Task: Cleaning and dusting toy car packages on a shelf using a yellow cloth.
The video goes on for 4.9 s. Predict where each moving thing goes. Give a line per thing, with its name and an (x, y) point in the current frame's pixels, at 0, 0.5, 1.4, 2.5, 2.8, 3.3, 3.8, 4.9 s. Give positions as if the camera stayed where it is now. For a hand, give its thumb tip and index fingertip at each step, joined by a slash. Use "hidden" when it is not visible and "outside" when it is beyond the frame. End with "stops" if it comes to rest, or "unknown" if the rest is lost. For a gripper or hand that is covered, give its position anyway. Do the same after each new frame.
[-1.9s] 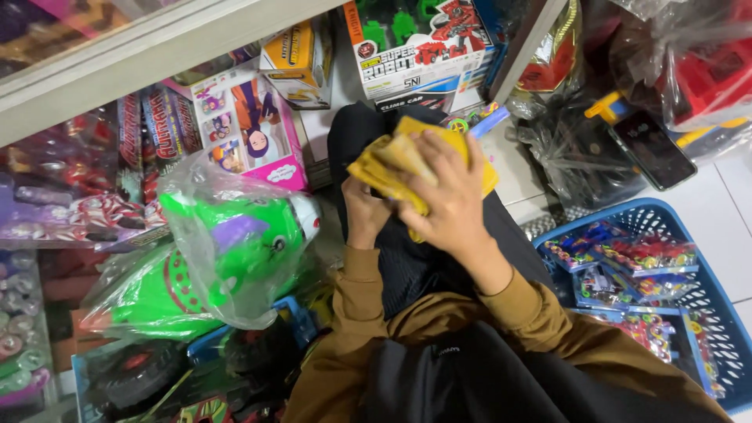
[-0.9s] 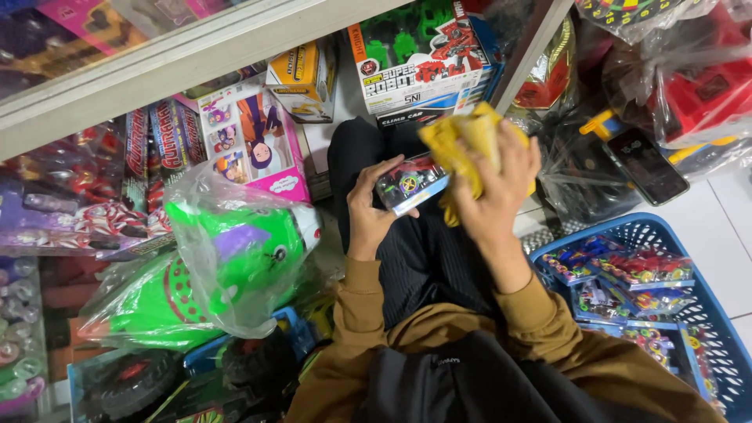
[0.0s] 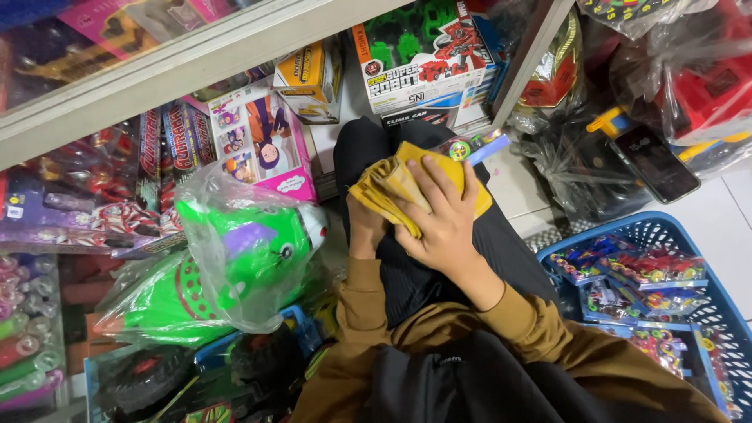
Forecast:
yellow cloth: (411, 186) (465, 156) (508, 144) (514, 159) (505, 170) (497, 175) (516, 166) (485, 170)
red toy car in blue blister package: (468, 149) (411, 183) (433, 172) (427, 177) (428, 192) (440, 194) (453, 189) (431, 178)
left hand: (402, 192)/(391, 170) (419, 203)/(393, 161) (418, 200)/(396, 161) (425, 189)/(383, 155) (435, 209)/(416, 159) (443, 201)/(432, 175) (451, 200)/(440, 170) (421, 211)/(412, 175)
right hand: (404, 216)/(408, 191) (445, 182)/(451, 155) (532, 150)/(516, 128) (505, 184)/(519, 152) (487, 200)/(502, 174) (486, 205)/(496, 168) (502, 195)/(518, 163) (476, 192)/(500, 160)

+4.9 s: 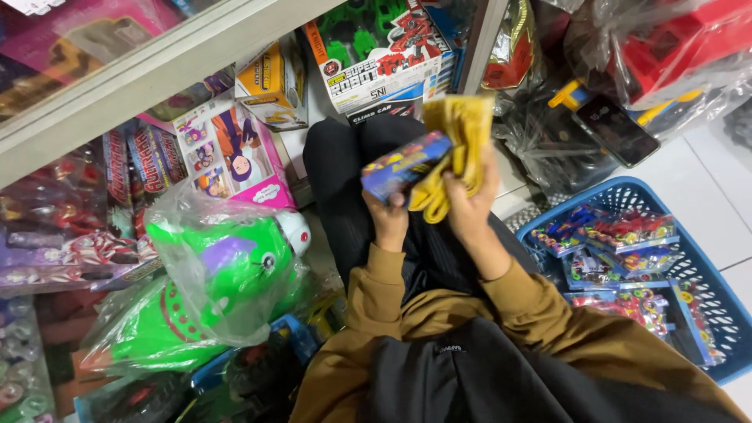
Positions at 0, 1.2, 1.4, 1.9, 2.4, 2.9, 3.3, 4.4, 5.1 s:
yellow cloth: (456, 150) (456, 178) (488, 158) (505, 166) (500, 168) (452, 183) (442, 187) (420, 164) (416, 177)
red toy car in blue blister package: (405, 165) (411, 161) (425, 170) (445, 180) (449, 193) (425, 213) (411, 216) (392, 202) (367, 197)
left hand: (398, 199)/(387, 165) (409, 197)/(399, 164) (430, 188)/(412, 169) (450, 197)/(424, 167) (448, 206)/(435, 173) (435, 235)/(379, 177) (415, 213)/(407, 171) (396, 232)/(378, 165) (345, 239)/(349, 172)
right hand: (450, 174)/(470, 140) (450, 199)/(460, 170) (470, 200)/(487, 166) (492, 202)/(511, 158) (516, 201)/(508, 163) (460, 200)/(450, 174) (446, 210)/(440, 177) (427, 189)/(419, 163) (423, 191)/(416, 165)

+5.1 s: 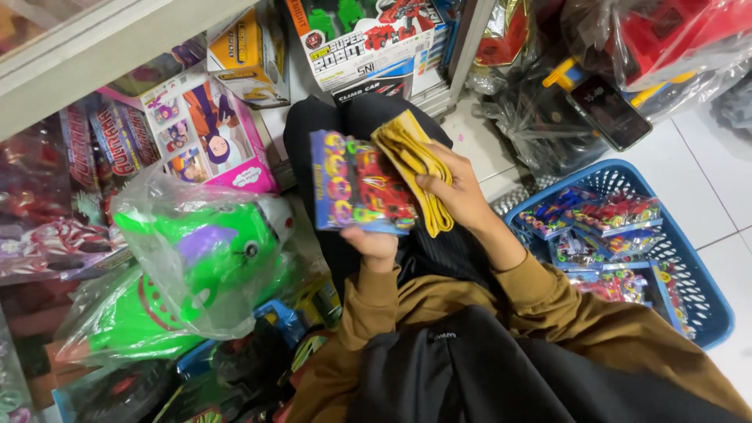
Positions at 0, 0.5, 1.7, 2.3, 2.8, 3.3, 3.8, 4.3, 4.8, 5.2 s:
yellow cloth: (414, 162) (419, 191) (383, 181) (374, 163) (391, 220) (406, 199) (410, 226) (398, 211) (386, 208) (404, 221)
red toy car in blue blister package: (362, 184) (328, 200) (330, 160) (355, 212) (352, 173) (365, 202) (353, 201) (365, 228) (407, 278) (358, 213)
left hand: (340, 230)/(342, 157) (289, 253)/(303, 169) (341, 218)/(348, 172) (351, 205)/(374, 160) (336, 212)/(387, 168) (360, 246)/(369, 187) (336, 256)/(349, 194) (347, 260)/(367, 199) (371, 236)/(394, 193) (329, 234)/(367, 194)
right hand: (421, 178)/(413, 149) (423, 216)/(436, 174) (390, 228)/(360, 187) (392, 198)/(366, 146) (395, 256)/(373, 226) (413, 212)/(405, 173) (410, 255)/(409, 224) (412, 233)/(397, 191) (397, 244)/(368, 203) (419, 254)/(398, 225)

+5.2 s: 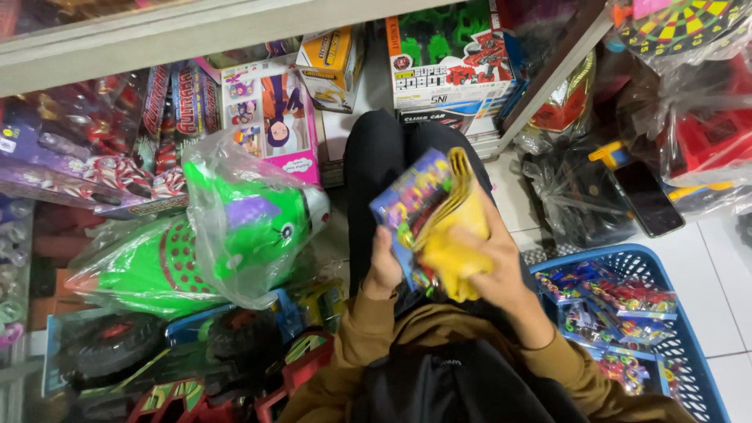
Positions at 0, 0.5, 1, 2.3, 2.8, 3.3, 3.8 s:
yellow cloth: (456, 229) (513, 217) (542, 178) (448, 225) (411, 208) (383, 210) (348, 86)
red toy car in blue blister package: (414, 211) (443, 232) (470, 211) (415, 164) (352, 191) (334, 212) (332, 214)
left hand: (383, 223)/(425, 197) (390, 196)/(392, 188) (477, 263)/(434, 169) (419, 249)/(394, 174) (354, 253)/(345, 197) (331, 276)/(303, 217) (320, 289)/(300, 216)
right hand: (461, 264)/(452, 230) (495, 229)/(497, 212) (525, 190)/(533, 170) (449, 247)/(462, 207) (417, 237)/(422, 193) (372, 239)/(374, 204) (370, 107)/(357, 80)

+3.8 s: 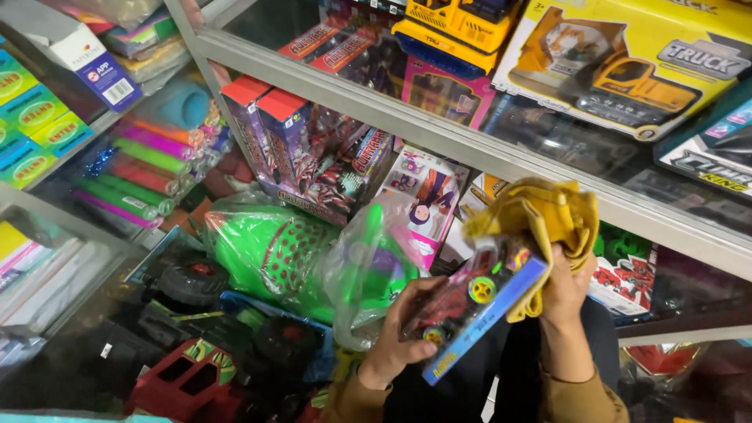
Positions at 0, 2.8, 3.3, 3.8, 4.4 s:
yellow cloth: (541, 223) hidden hidden (573, 203) (559, 154)
red toy car in blue blister package: (476, 303) hidden outside outside outside

